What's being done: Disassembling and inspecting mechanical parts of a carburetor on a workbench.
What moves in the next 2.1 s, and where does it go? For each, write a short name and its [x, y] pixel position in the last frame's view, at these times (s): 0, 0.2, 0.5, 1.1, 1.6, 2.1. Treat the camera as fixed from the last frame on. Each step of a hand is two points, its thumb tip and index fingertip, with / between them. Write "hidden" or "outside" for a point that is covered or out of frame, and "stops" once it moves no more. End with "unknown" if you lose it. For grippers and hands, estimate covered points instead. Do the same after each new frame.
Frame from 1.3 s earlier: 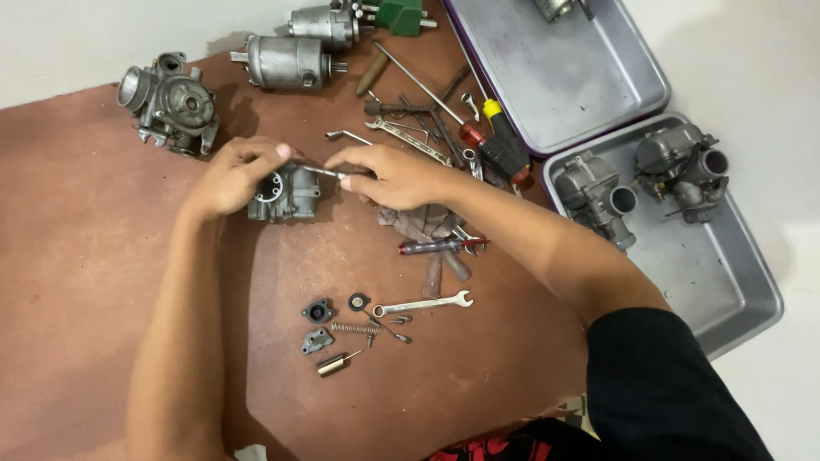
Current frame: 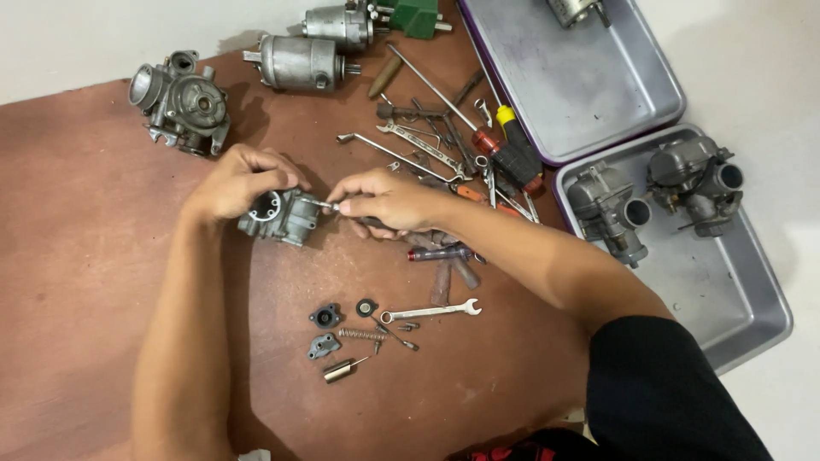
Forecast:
grey metal carburetor body: [281, 215] [272, 214] [272, 213] [275, 209] [277, 205] [280, 197]
dark-handled screwdriver: [346, 210] [347, 208] [345, 206] [347, 204] [343, 188] [339, 176]
left hand: [296, 187]/[302, 188] [285, 186]/[292, 187] [287, 184]/[295, 186] [287, 181]/[294, 181] [292, 178]/[296, 179] [292, 165]/[293, 170]
right hand: [345, 202]/[330, 203] [348, 201]/[334, 204] [344, 198]/[328, 201] [339, 192]/[329, 192] [339, 195]/[337, 167] [339, 177]/[348, 171]

